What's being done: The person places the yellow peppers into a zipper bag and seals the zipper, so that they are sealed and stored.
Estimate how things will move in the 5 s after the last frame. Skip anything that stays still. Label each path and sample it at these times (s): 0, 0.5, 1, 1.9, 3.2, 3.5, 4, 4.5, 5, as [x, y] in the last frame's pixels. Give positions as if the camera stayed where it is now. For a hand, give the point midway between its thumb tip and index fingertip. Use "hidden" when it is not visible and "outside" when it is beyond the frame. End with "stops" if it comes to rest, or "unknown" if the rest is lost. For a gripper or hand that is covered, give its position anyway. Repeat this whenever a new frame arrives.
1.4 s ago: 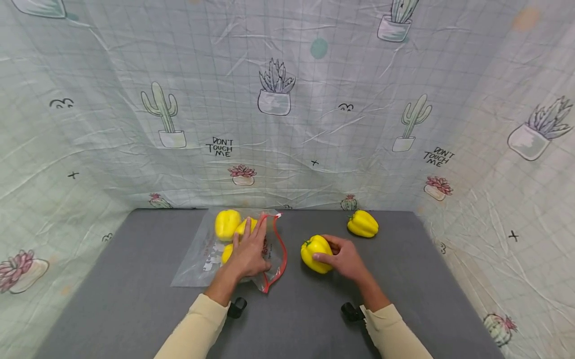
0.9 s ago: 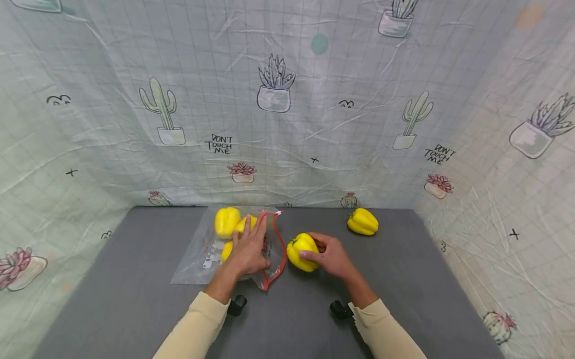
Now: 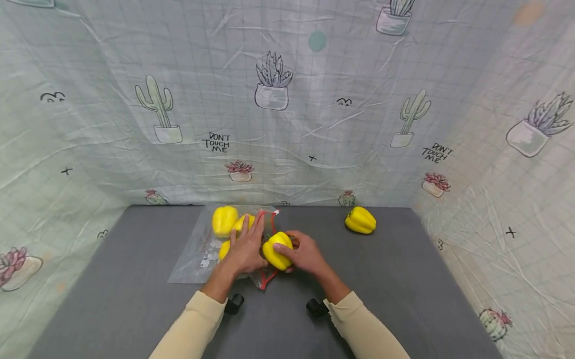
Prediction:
yellow bell pepper: [278, 250] [268, 245] [264, 245] [256, 251] [230, 248] stops
right hand: [277, 241] [275, 246] [269, 245] [260, 250] [254, 255] [254, 255] [266, 241] [311, 214] [355, 206]

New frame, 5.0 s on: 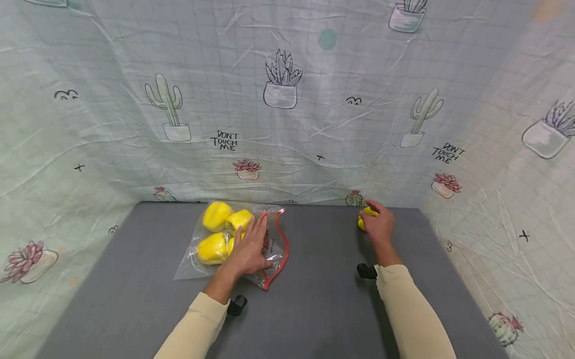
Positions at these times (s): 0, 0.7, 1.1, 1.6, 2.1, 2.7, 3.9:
yellow bell pepper: [368, 218] [369, 219] [367, 221] [357, 223] [352, 225] [342, 228] [320, 238]
right hand: [363, 206] [370, 219] [368, 219] [356, 220] [350, 222] [341, 224] [317, 235]

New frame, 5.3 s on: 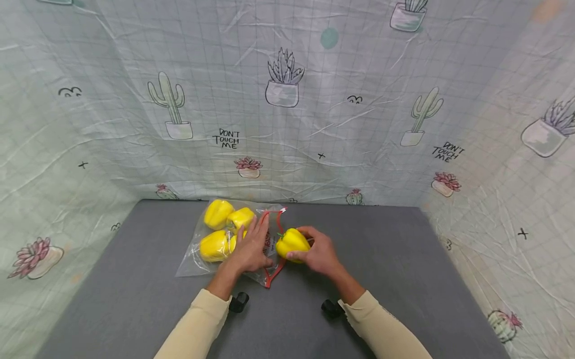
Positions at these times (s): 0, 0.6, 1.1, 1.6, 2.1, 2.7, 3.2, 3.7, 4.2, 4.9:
yellow bell pepper: [293, 244] [281, 245] [280, 241] [276, 241] [272, 240] [268, 243] [265, 242] [263, 241] stops
right hand: [290, 242] [278, 241] [279, 238] [275, 241] [275, 238] [269, 241] [266, 239] [266, 242] [285, 233] [283, 211]

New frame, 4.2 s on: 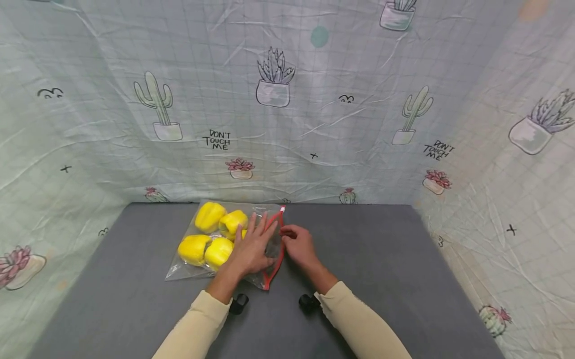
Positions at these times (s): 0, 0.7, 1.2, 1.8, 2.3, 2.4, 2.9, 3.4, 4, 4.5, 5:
left hand: [273, 241] [269, 210] [274, 200] stops
right hand: [278, 234] [276, 212] [273, 213] [274, 205] [275, 207] [275, 208] [274, 210] [275, 214] [275, 217] stops

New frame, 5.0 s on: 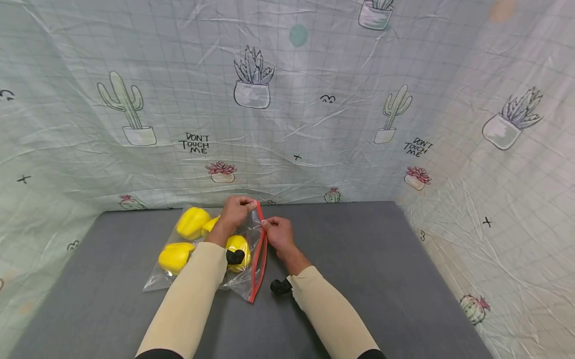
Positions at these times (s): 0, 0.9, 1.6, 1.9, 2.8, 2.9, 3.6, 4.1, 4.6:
left hand: [253, 204] [251, 202] [249, 201] [248, 200] [245, 199] stops
right hand: [260, 224] [260, 231] [260, 234] [260, 235] [260, 238] [260, 238] [260, 241] [260, 244] [260, 247]

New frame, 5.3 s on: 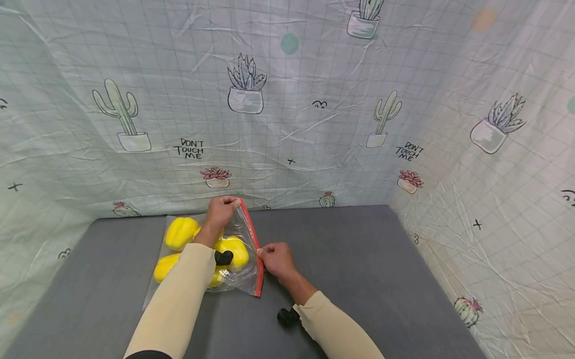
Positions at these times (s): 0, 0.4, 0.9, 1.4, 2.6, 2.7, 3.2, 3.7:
right hand: [256, 255] [256, 255] [258, 255] [259, 262] [261, 280] [261, 282] [260, 288] [260, 291]

